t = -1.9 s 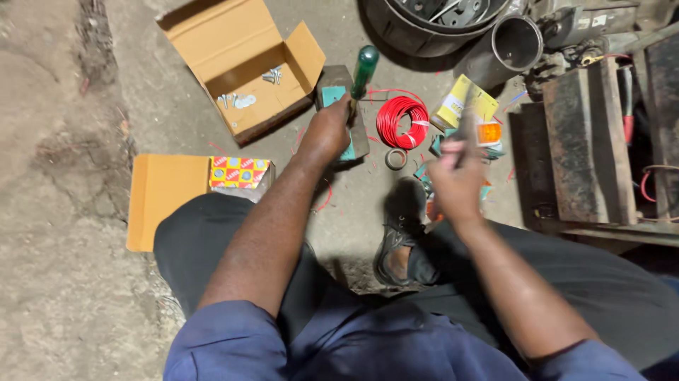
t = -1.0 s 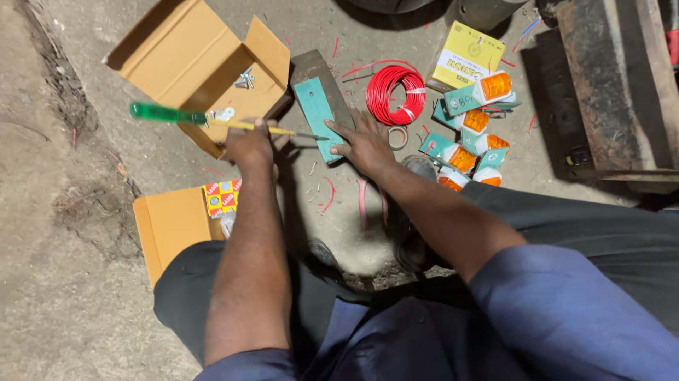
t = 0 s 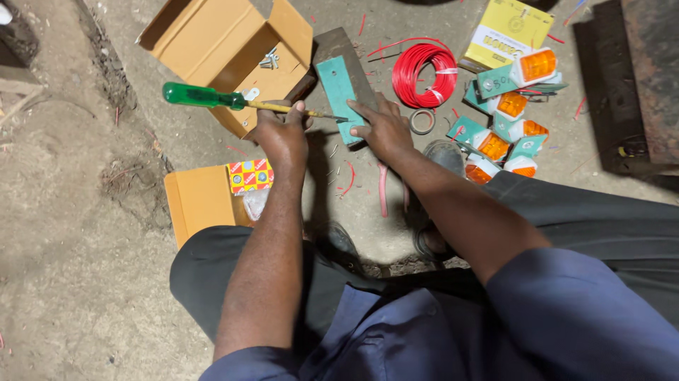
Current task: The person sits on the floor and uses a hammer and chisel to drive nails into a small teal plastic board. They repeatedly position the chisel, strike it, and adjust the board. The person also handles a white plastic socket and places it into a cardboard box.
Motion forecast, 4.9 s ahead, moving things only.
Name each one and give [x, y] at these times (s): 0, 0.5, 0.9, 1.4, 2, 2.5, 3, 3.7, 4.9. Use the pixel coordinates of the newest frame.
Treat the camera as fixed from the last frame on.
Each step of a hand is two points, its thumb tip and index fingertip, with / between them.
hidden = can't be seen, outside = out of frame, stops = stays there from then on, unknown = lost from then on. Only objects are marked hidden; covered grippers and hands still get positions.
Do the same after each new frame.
green-handled screwdriver: [258, 105] [272, 100] [279, 105] [279, 105] [310, 102] [311, 110] [371, 102] [371, 95] [359, 104]
pink-handled pliers: [390, 182] [390, 182] [390, 182] [390, 182] [390, 182] [401, 176] [482, 144] [578, 203] [410, 226]
left hand: [301, 104]/[289, 105] [310, 101]/[297, 105] [315, 107]/[303, 111] [316, 106]/[306, 113] [335, 110]/[322, 113] [335, 116]/[320, 115] [351, 130]/[352, 117] stops
right hand: [353, 134]/[350, 101] [351, 133]/[349, 100] [350, 135]/[350, 102] [351, 135]/[350, 102] [380, 165]/[401, 134] [397, 174]/[408, 164] [502, 125]/[499, 71] [551, 96]/outside [413, 192]/[426, 154]

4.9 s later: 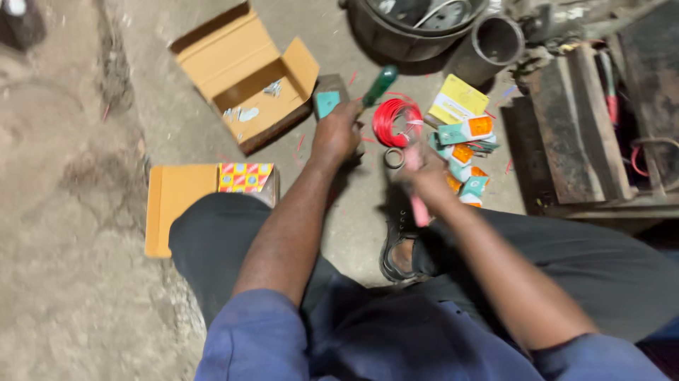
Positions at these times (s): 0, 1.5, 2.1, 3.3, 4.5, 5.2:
green-handled screwdriver: [366, 102] [440, 163] [478, 184] [433, 111] [481, 195] [433, 150]
pink-handled pliers: [414, 169] [437, 212] stops
teal plastic board: [328, 106] [490, 77] [621, 73] [610, 64] [543, 103] [558, 105]
left hand: [354, 123]/[360, 108] [413, 222]/[408, 189] [449, 244]/[438, 202] [408, 139]/[384, 134] [452, 229]/[454, 220] [406, 182]/[393, 171]
right hand: [402, 178]/[412, 153] [492, 85]/[491, 76] [664, 73]/[610, 24] outside [628, 92]/[616, 37] [644, 99]/[576, 55]

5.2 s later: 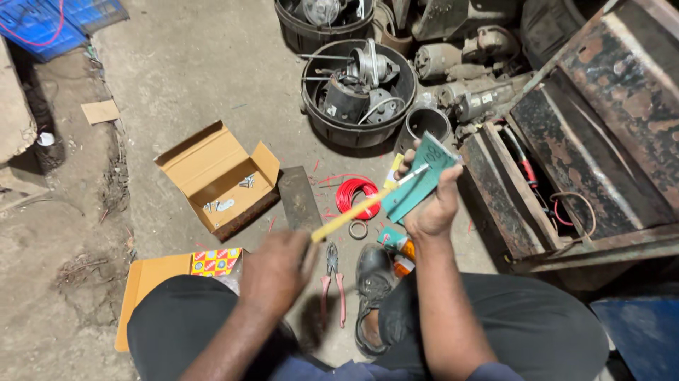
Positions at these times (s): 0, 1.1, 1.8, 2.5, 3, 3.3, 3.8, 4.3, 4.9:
green-handled screwdriver: [337, 222] [340, 220] [330, 218] [363, 277] [345, 242] [405, 268] [422, 254] [373, 250] [402, 270]
teal plastic board: [421, 177] [426, 180] [414, 184] [394, 194] [413, 183] [424, 181] [422, 185] [401, 186] [413, 188]
left hand: [315, 253]/[305, 244] [304, 251]/[294, 238] [312, 246]/[303, 243] [326, 271]/[327, 289] [297, 314]/[326, 265] [368, 329]/[367, 282] [393, 337]/[397, 308] [368, 286]/[357, 292] [388, 300]/[386, 314]
right hand: [460, 169]/[418, 141] [481, 176]/[419, 155] [462, 173]/[399, 156] [459, 173]/[387, 174] [445, 161]/[404, 150] [493, 165]/[447, 142] [476, 160]/[440, 147] [443, 160]/[416, 154] [476, 167]/[452, 134]

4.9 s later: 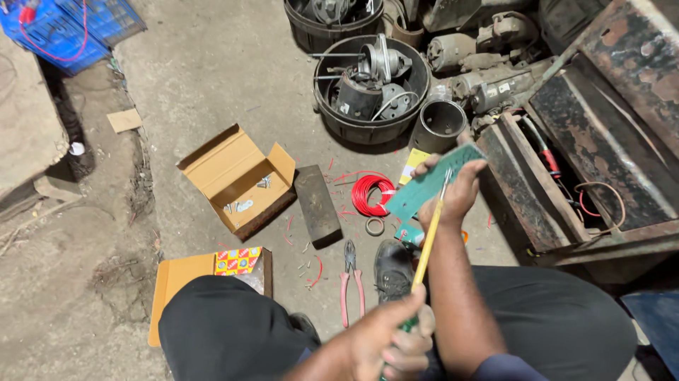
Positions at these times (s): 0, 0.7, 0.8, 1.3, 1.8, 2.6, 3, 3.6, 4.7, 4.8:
green-handled screwdriver: [422, 265] [379, 238] [310, 181] [313, 256] stops
teal plastic board: [433, 182] [471, 169] [447, 169] [387, 201] [419, 167] [373, 179] [377, 183] [378, 185] [385, 186] [387, 185]
left hand: [411, 294]/[409, 308] [367, 271]/[372, 293] [316, 226]/[316, 249] [323, 268]/[317, 273] [311, 220]/[306, 218] [247, 269]/[236, 262] [235, 267]/[233, 268] [254, 281]/[253, 263] [234, 282]/[232, 282] [252, 283]/[236, 282]
right hand: [497, 159]/[471, 126] [503, 144]/[477, 136] [466, 154]/[452, 145] [394, 186]/[384, 181] [391, 149]/[392, 143] [358, 177]/[359, 178] [364, 180]/[368, 181] [367, 179]/[366, 177] [374, 178]/[376, 177] [377, 178]/[375, 174]

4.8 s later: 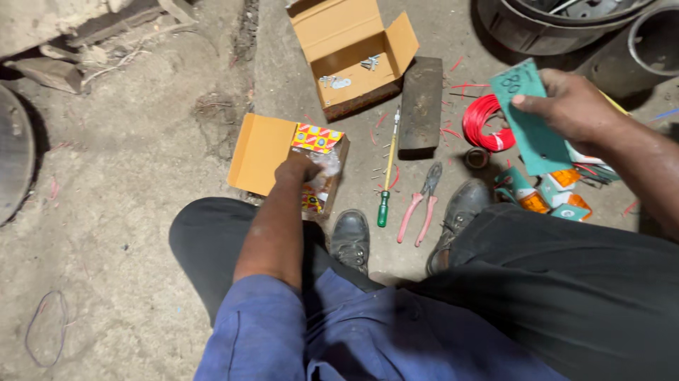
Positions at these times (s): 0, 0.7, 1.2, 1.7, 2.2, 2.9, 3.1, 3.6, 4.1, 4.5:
teal plastic board: [532, 117] [542, 129] [547, 131] [515, 158] [417, 202] [414, 214] stops
white and orange indicator lamp: hidden hidden hidden [353, 115] [375, 109] [410, 119] [405, 131] [397, 146] [379, 166] [393, 165]
clear plastic wrapper: hidden hidden hidden [353, 119] [374, 110] [404, 115] [407, 128] [393, 132] [348, 116] [323, 160]
left hand: [320, 170]/[306, 163] [301, 177]/[296, 170] [323, 180]/[308, 170] [368, 140]/[358, 99] [377, 87]/[380, 90] [399, 105]/[396, 96] [397, 108]/[391, 102] [395, 109]/[376, 105] [344, 100]/[326, 95] [309, 155]/[306, 157]
right hand: [517, 102]/[515, 96] [524, 110]/[521, 102] [532, 110]/[527, 105] [494, 144]/[496, 136] [410, 164]/[422, 152] [443, 112]/[411, 103] [436, 128]/[414, 115] [413, 155]/[403, 117] [413, 126]/[371, 132] [408, 136]/[390, 143]

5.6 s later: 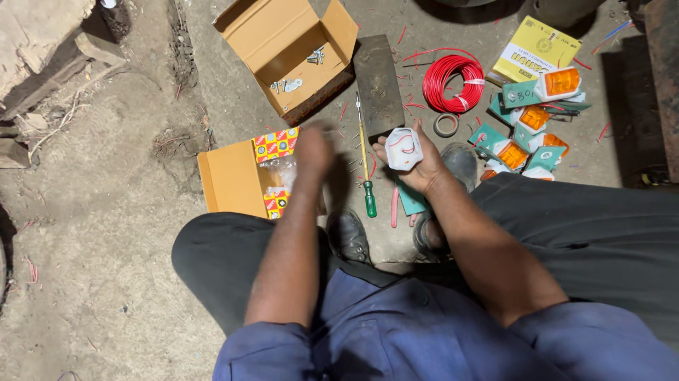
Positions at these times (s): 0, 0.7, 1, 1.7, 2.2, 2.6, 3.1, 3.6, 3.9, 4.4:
teal plastic board: [412, 197] [412, 197] [412, 197] [412, 197] [412, 197] [406, 178] [389, 155] [388, 149] [386, 145] [382, 146]
white and orange indicator lamp: [403, 148] [399, 155] [402, 156] [400, 154] [390, 145] [374, 173] [377, 150] hidden hidden hidden
left hand: [329, 138]/[333, 124] [401, 151]/[397, 151] [407, 164]/[402, 153] [393, 138]/[395, 143] [388, 138]/[387, 125] [379, 167]/[376, 164] [384, 146]/[380, 144] [375, 137]/[375, 131] [379, 136]/[377, 132] [382, 136]/[375, 135]
right hand: [423, 122]/[390, 133] [407, 125]/[391, 134] [407, 125]/[389, 134] [403, 131]/[395, 137] [411, 135]/[406, 139] [402, 174]/[416, 163] [388, 149]/[385, 136] [391, 137]/[387, 127] [388, 137]/[385, 123] [387, 140]/[385, 120]

